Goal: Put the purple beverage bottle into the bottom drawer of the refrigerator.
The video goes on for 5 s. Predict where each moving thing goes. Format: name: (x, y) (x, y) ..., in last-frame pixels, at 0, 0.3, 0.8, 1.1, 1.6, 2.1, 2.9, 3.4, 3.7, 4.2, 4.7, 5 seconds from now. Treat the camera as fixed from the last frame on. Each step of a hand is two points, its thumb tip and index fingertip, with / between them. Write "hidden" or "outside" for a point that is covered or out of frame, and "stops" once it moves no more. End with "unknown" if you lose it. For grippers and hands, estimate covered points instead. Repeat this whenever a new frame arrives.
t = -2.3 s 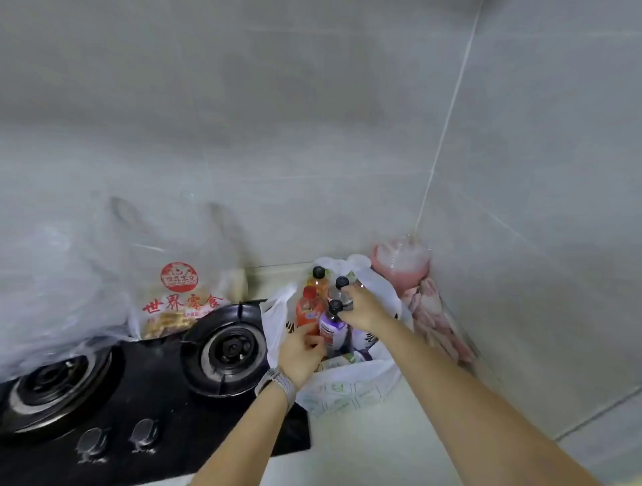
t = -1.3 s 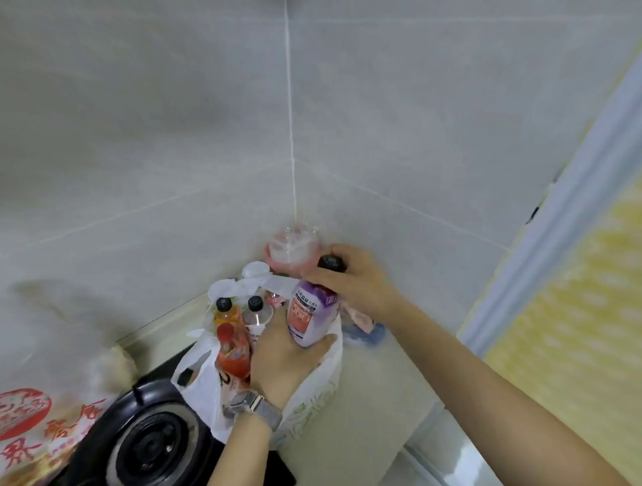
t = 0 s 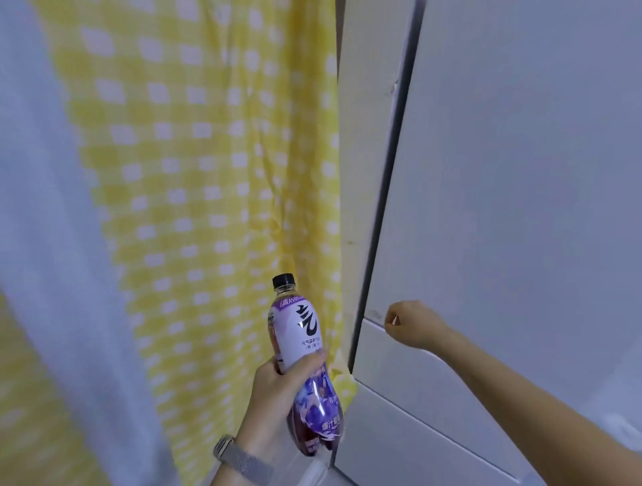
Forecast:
purple beverage bottle: (305, 366) (315, 275) (323, 241) (330, 254) (318, 288) (316, 420) (428, 456) (446, 316) (451, 260) (474, 238) (460, 227) (447, 219)
white refrigerator door: (512, 200) (512, 200) (504, 178) (524, 178) (543, 181) (613, 225) outside outside stops
left hand: (328, 360)/(322, 363) (337, 272)/(330, 277) (342, 241)/(334, 243) (350, 254)/(341, 257) (342, 291)/(335, 291) (366, 439)/(348, 410) (475, 479)/(455, 449) (484, 336)/(462, 322) (470, 292)/(454, 273) (478, 260)/(481, 238) (442, 248)/(445, 238) (440, 247)/(445, 244)
right hand: (391, 322)/(389, 327) (395, 222)/(393, 205) (398, 191)/(398, 182) (393, 191)/(394, 181) (389, 230)/(386, 220) (464, 269)/(449, 262) unknown

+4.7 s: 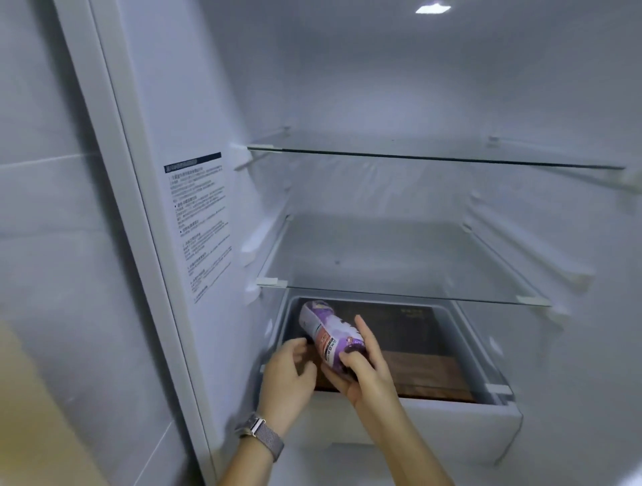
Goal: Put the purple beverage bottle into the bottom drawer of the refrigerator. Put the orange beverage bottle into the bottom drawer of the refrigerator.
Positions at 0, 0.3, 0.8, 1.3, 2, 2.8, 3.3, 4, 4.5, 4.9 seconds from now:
purple beverage bottle: (329, 334) (307, 300) (295, 287) (295, 293) stops
left hand: (309, 364)/(310, 338) (305, 362)/(313, 349) (296, 359)/(298, 339) (302, 384)/(301, 360) outside unknown
right hand: (337, 359)/(345, 318) (298, 325)/(317, 293) (268, 315)/(288, 289) (348, 335)/(354, 305) outside unknown

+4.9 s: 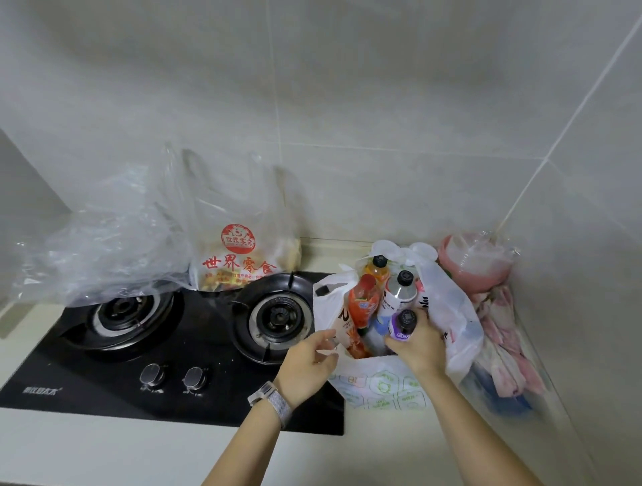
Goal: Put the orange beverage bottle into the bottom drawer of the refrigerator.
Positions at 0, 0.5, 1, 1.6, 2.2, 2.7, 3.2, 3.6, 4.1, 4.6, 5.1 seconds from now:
purple beverage bottle: (401, 329) (420, 341) (325, 416) hidden hidden hidden hidden hidden hidden hidden hidden
left hand: (334, 354)/(335, 329) (420, 380)/(400, 319) (358, 423)/(331, 398) unknown
right hand: (381, 340)/(405, 318) (409, 317)/(424, 298) (306, 385)/(296, 354) outside unknown

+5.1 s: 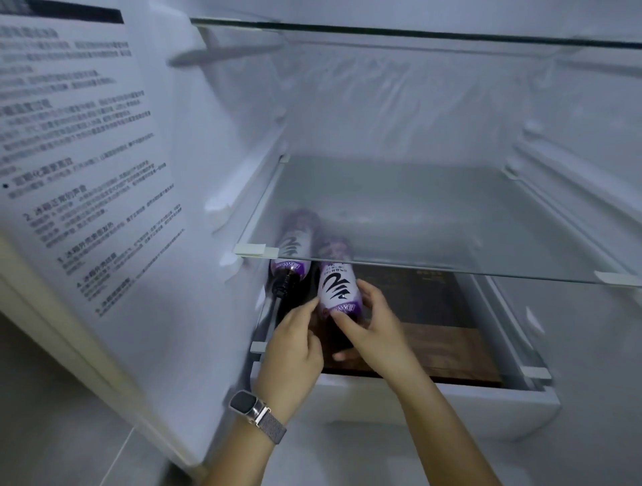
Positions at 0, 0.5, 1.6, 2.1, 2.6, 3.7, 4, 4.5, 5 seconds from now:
purple beverage bottle: (338, 285) (329, 251) (332, 260) (332, 260) hidden hidden hidden hidden hidden
left hand: (307, 329)/(320, 294) (290, 342)/(319, 323) (427, 411)/(428, 373) outside unknown
right hand: (331, 312)/(348, 278) (316, 268)/(330, 254) (483, 451)/(504, 401) outside unknown

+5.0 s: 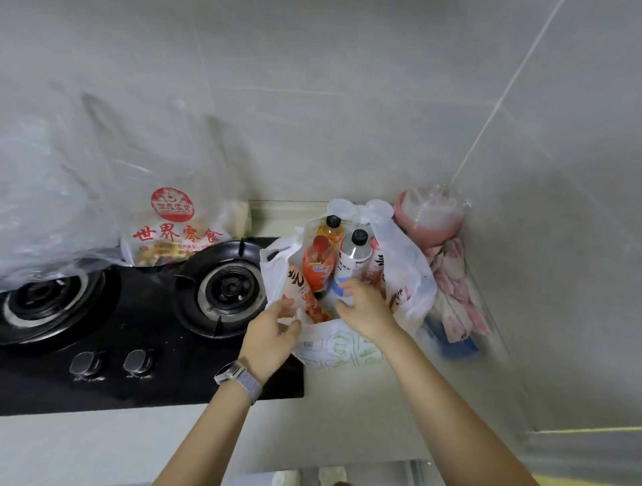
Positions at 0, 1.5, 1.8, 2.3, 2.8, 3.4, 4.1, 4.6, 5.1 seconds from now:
orange beverage bottle: (302, 294) (372, 271) (365, 316) outside hidden hidden hidden hidden hidden
left hand: (296, 321)/(295, 300) (381, 317)/(357, 274) (377, 347)/(370, 319) outside/(199, 465) unknown
right hand: (337, 301)/(340, 286) (350, 278)/(351, 268) (359, 311)/(348, 309) (255, 424)/(256, 426) outside unknown

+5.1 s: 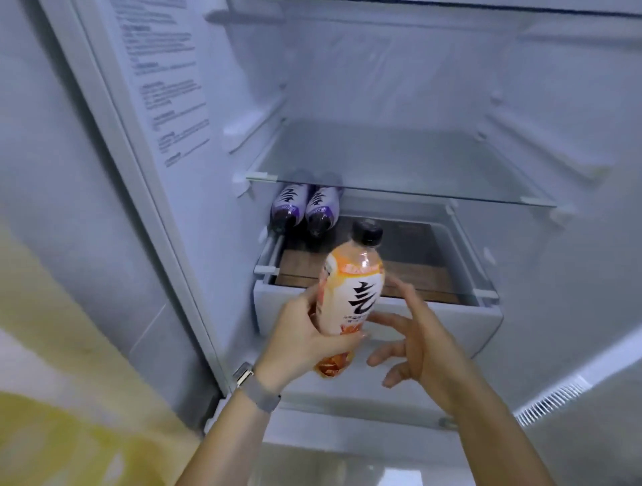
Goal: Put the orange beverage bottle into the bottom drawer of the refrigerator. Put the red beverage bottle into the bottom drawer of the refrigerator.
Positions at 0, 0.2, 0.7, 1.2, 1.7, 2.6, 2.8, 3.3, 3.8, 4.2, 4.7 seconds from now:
orange beverage bottle: (347, 299) (385, 280) (375, 253) (368, 209) (358, 197) (356, 209) (356, 209) (356, 209) hidden hidden hidden
left hand: (364, 337)/(351, 299) (378, 312)/(378, 257) (363, 264)/(363, 225) (312, 266)/(316, 259) (309, 262)/(313, 251) (324, 259)/(323, 248) (335, 277)/(333, 263) (392, 446)/(401, 400) outside unknown
right hand: (399, 284)/(373, 279) (408, 241)/(364, 250) (359, 257)/(381, 232) (347, 229)/(378, 217) (339, 217)/(357, 225) (367, 215)/(385, 210) (374, 257)/(393, 233) (416, 464)/(451, 410) unknown

